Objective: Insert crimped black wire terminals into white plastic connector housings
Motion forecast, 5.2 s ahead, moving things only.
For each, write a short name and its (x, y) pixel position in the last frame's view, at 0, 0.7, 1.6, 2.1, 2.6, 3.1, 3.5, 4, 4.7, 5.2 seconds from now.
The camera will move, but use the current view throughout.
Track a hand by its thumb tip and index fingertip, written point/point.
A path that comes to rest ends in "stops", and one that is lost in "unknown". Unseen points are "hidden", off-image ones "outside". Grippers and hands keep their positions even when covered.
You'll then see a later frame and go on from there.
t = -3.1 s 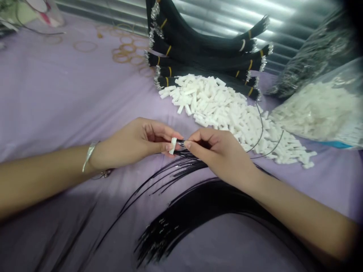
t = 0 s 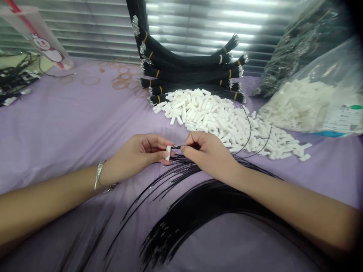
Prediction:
white plastic connector housing: (168, 153) (168, 153) (168, 153) (168, 153) (168, 154) (167, 154) (168, 154) (168, 155) (168, 156) (172, 159)
right hand: (181, 150)/(187, 155) (181, 151)/(188, 156) (180, 151)/(186, 158) (181, 151)/(187, 157) (181, 152)/(187, 158) (179, 151)/(185, 158) (178, 152)/(183, 158) (176, 151)/(179, 157) (178, 153)/(177, 156) (177, 153)/(175, 157)

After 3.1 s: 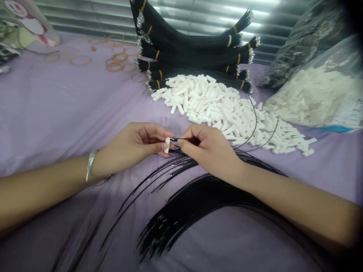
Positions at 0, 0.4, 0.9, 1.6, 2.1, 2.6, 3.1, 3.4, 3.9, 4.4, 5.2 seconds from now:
small bunch of black crimped wires: (178, 147) (178, 147) (179, 149) (181, 146) (183, 147) (182, 144) (182, 144) (183, 143) (181, 150) (206, 145) (216, 134)
left hand: (174, 146)/(176, 139) (174, 147)/(174, 136) (175, 148)/(175, 142) (172, 143)/(175, 140) (175, 149)/(176, 144) (173, 144)/(174, 139) (174, 150)/(174, 143) (176, 149)/(175, 140) (172, 150)/(168, 143) (169, 150)/(165, 142) (175, 145)/(177, 123)
right hand: (179, 142)/(185, 149) (178, 143)/(184, 150) (176, 142)/(179, 149) (178, 144)/(177, 147) (177, 145)/(175, 148) (179, 142)/(179, 146) (178, 144)/(177, 149) (177, 141)/(177, 146) (179, 144)/(179, 147) (227, 150)/(218, 141) (214, 129)/(209, 133)

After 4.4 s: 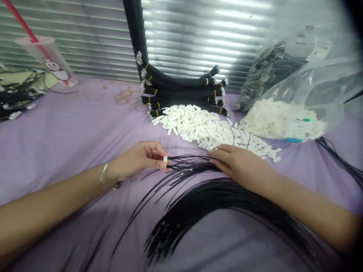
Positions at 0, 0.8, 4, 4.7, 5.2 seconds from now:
small bunch of black crimped wires: (201, 159) (208, 149) (42, 143) stops
large curved bundle of black wires: (216, 195) (216, 195) (216, 195) (216, 195) (223, 190)
pair of thin black wires: (234, 139) (234, 139) (257, 120) hidden hidden
left hand: (169, 164)/(166, 158) (174, 159)/(175, 143) unknown
right hand: (214, 162)/(208, 155) (201, 146)/(198, 149) (309, 123)/(300, 128) (263, 257)/(256, 212) (240, 202)/(239, 167)

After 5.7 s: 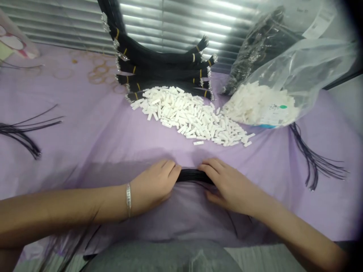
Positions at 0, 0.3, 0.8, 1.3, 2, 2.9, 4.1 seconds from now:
large curved bundle of black wires: (191, 175) (195, 164) (193, 156) (181, 161) stops
white plastic connector housing: (199, 143) (199, 143) (198, 142) (160, 132) (156, 127) (158, 130) (156, 142)
black crimped wire: hidden hidden hidden hidden hidden (161, 157) (163, 150)
left hand: (170, 183)/(178, 174) (177, 165)/(179, 164) (182, 158)/(183, 152) (165, 132)/(167, 128) (157, 125)/(157, 126) (158, 130)/(162, 128) (155, 142)/(158, 141)
right hand: (207, 187)/(198, 173) (209, 169)/(203, 164) (206, 147)/(203, 143) (160, 135)/(168, 134) (158, 172)/(156, 173) (158, 160)/(158, 163) (162, 152)/(165, 156)

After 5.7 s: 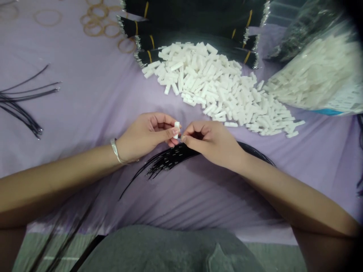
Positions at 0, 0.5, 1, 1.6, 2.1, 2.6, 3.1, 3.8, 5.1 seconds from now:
black crimped wire: hidden hidden hidden hidden (184, 156) (192, 123) (191, 129) (188, 128) (190, 126)
right hand: (184, 138)/(183, 144) (184, 138)/(180, 141) (182, 161)/(184, 165) (182, 161)/(181, 161) (186, 157)/(186, 158) (197, 124)/(201, 130) (193, 129)/(197, 137) (194, 131)/(188, 125) (189, 147)/(188, 147)

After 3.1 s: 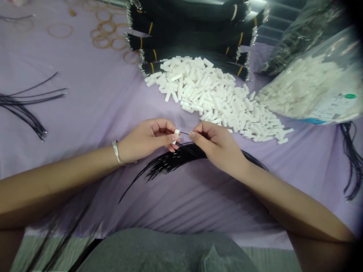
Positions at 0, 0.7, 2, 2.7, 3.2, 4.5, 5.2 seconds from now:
white plastic connector housing: (176, 137) (175, 135) (176, 133) (176, 133) (177, 138) (175, 129) (175, 133)
black crimped wire: hidden hidden (190, 152) (185, 151) (189, 135) hidden hidden
left hand: (181, 138)/(178, 137) (181, 135)/(179, 136) (181, 134)/(179, 132) (180, 134)/(178, 133) (182, 141)/(182, 137) (175, 133)/(182, 123) (177, 137)/(179, 132)
right hand: (191, 134)/(195, 141) (192, 136)/(187, 131) (188, 151)/(186, 151) (184, 152)/(186, 154) (193, 136)/(192, 139) (176, 167)/(175, 167) (180, 164)/(175, 163)

